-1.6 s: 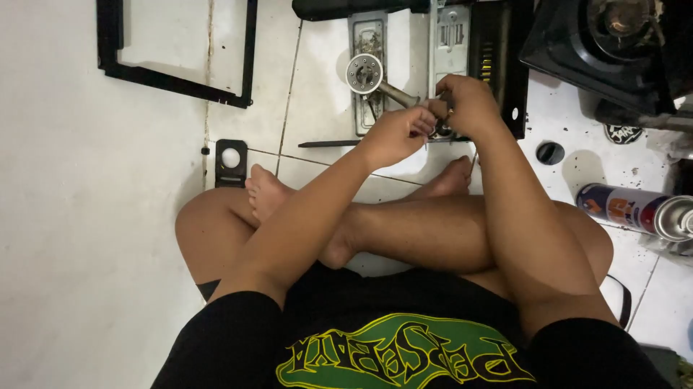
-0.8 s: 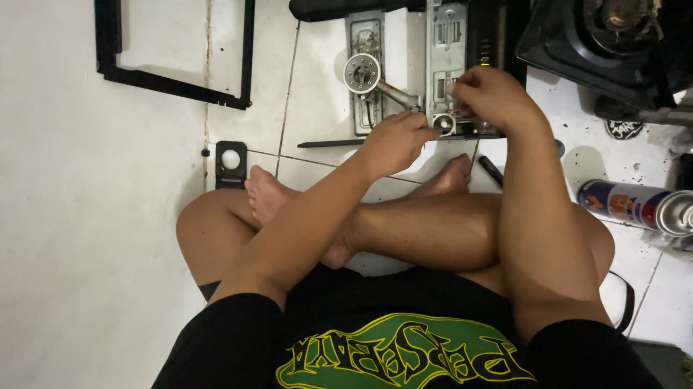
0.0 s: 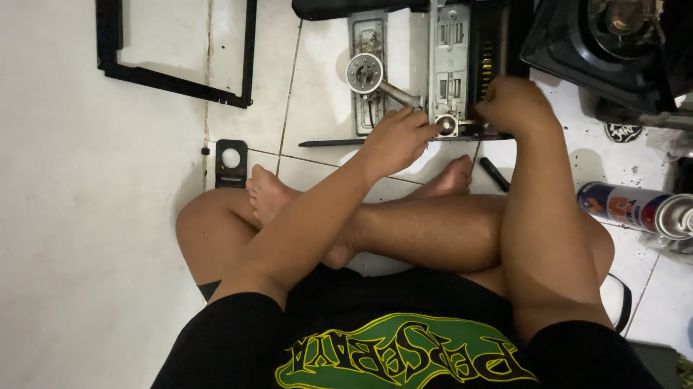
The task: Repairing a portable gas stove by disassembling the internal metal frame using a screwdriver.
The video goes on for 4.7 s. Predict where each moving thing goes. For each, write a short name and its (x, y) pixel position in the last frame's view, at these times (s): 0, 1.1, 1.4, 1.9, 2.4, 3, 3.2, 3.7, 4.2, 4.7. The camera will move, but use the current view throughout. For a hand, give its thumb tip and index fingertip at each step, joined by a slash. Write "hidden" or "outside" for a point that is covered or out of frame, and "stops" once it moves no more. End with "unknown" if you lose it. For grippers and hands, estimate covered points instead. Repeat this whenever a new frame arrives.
left hand: (427, 142)/(436, 131) (422, 145)/(432, 117) (422, 145)/(435, 109) (429, 90)/(430, 52) (436, 6)/outside (436, 4)/outside (436, 6)/outside outside (232, 103)/(218, 81) (244, 148)/(223, 125)
right hand: (482, 112)/(492, 110) (449, 96)/(463, 59) (448, 91)/(477, 54) (440, 96)/(482, 48) (442, 145)/(451, 65) (430, 142)/(437, 66) (427, 146)/(437, 72) (434, 147)/(438, 76) (428, 145)/(442, 81) (417, 137)/(445, 75)

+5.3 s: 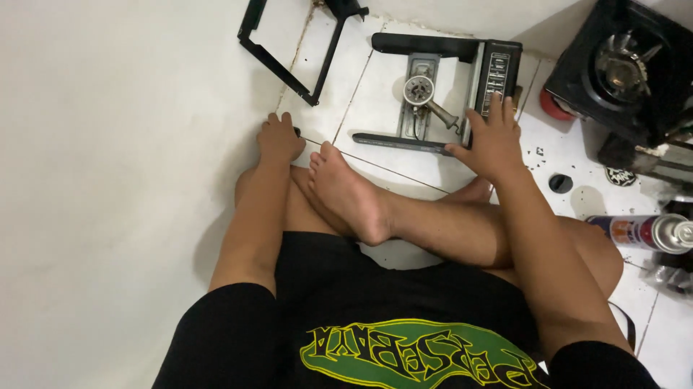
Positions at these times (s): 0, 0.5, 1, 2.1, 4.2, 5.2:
portable gas stove body with burner and hinged cover: (442, 95) (443, 99) (443, 99) (424, 104) (447, 78) (446, 69)
left hand: (297, 137)/(284, 122) (307, 148)/(296, 132) (322, 166)/(310, 160) (382, 63)/(386, 43) unknown
right hand: (448, 148)/(471, 112) (425, 185)/(435, 166) (434, 208)/(459, 180) (454, 133)/(485, 104) (494, 102)/(532, 61) (504, 98)/(526, 45)

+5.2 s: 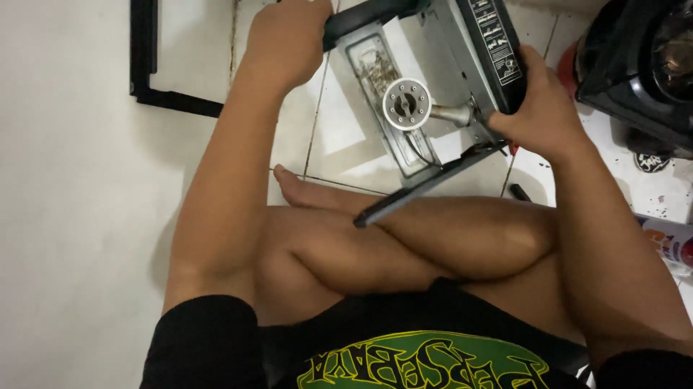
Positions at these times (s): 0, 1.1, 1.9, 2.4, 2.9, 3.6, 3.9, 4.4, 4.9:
portable gas stove body with burner and hinged cover: (422, 86) (399, 168) (395, 166) (395, 152) (403, 151) (400, 153) (400, 153) (415, 155) (421, 157)
left hand: (313, 35)/(318, 31) (325, 134)/(316, 129) (341, 71)/(350, 57) (322, 55)/(334, 38) (325, 60)/(335, 37) (318, 60)/(329, 37) (317, 58)/(327, 34) (313, 51)/(323, 27) (316, 60)/(328, 43)
right hand: (498, 119)/(522, 49) (475, 153)/(446, 87) (520, 76)/(502, 70) (498, 108)/(504, 53) (524, 102)/(525, 50) (511, 112)/(525, 40) (503, 107)/(526, 43) (558, 76)/(535, 30) (564, 69)/(525, 44)

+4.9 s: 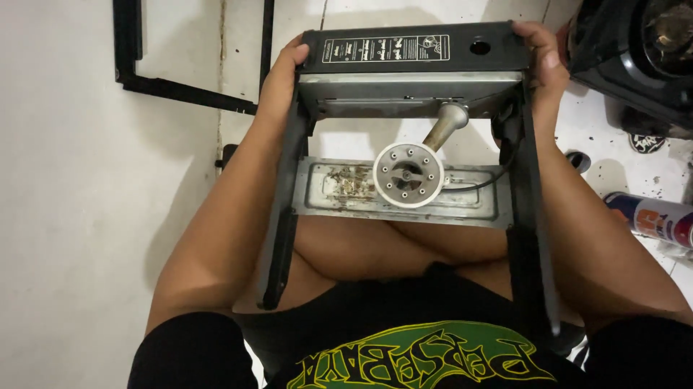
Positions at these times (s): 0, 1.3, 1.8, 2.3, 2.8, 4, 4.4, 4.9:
portable gas stove body with burner and hinged cover: (409, 151) (415, 152) (413, 159) (416, 167) (418, 172) (403, 162) (406, 165) (405, 169)
left hand: (298, 52)/(311, 34) (302, 86)/(311, 23) (301, 107)/(301, 20) (299, 98)/(298, 18) (302, 100)/(311, 24) (320, 92)/(323, 40) (323, 118)/(312, 31) (305, 82)/(299, 30)
right hand: (553, 58)/(514, 32) (524, 78)/(516, 15) (542, 112)/(580, 13) (559, 132)/outside (624, 103)/(622, 14) (505, 86)/(486, 58) (537, 105)/(516, 38) (580, 107)/(529, 44)

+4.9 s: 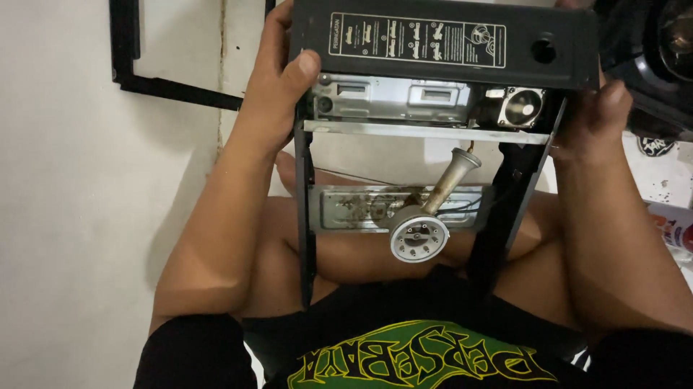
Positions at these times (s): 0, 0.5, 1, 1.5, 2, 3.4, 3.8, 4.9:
portable gas stove body with burner and hinged cover: (417, 160) (413, 154) (409, 149) (409, 140) (411, 139) (410, 99) (407, 70) (407, 53)
left hand: (311, 63)/(304, 4) (312, 36)/(323, 13) (322, 54)/(334, 30) (326, 44)/(327, 25) (330, 43)/(337, 40) (332, 50)/(331, 29) (336, 41)/outside (336, 38)/(330, 38)
right hand: (615, 95)/(557, 22) (563, 67)/(527, 26) (521, 60)/(498, 21) (516, 58)/(499, 16) (509, 65)/(493, 22) (518, 29)/(501, 18) (512, 3)/outside (474, 78)/(479, 53)

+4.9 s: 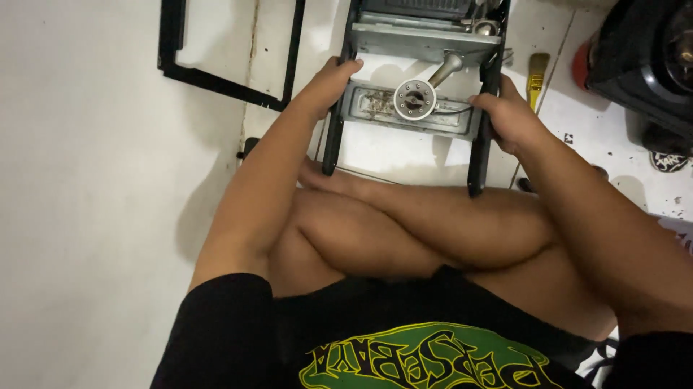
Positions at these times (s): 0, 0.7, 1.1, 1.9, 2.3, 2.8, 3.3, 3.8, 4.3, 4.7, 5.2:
portable gas stove body with burner and hinged cover: (418, 78) (426, 72) (434, 64) (440, 62) (442, 64) (445, 69) (430, 70) (430, 72) (437, 83) (456, 75) (449, 179)
left hand: (356, 63)/(351, 65) (349, 66)/(347, 31) (335, 109)/(354, 36) (370, 107)/(365, 68) (371, 115)/(378, 77) (367, 110)/(376, 73) (347, 88)/(353, 32) (338, 74)/(346, 11) (346, 44)/outside (342, 24)/outside (330, 92)/(341, 63)
right hand: (478, 100)/(482, 80) (512, 79)/(500, 49) (536, 59)/(521, 36) (596, 27)/(535, 22) (648, 12)/(540, 15) (666, 10)/(553, 4) (506, 93)/(525, 27) (520, 60)/outside (536, 29)/(532, 18) (596, 8)/outside (574, 81)/(546, 95)

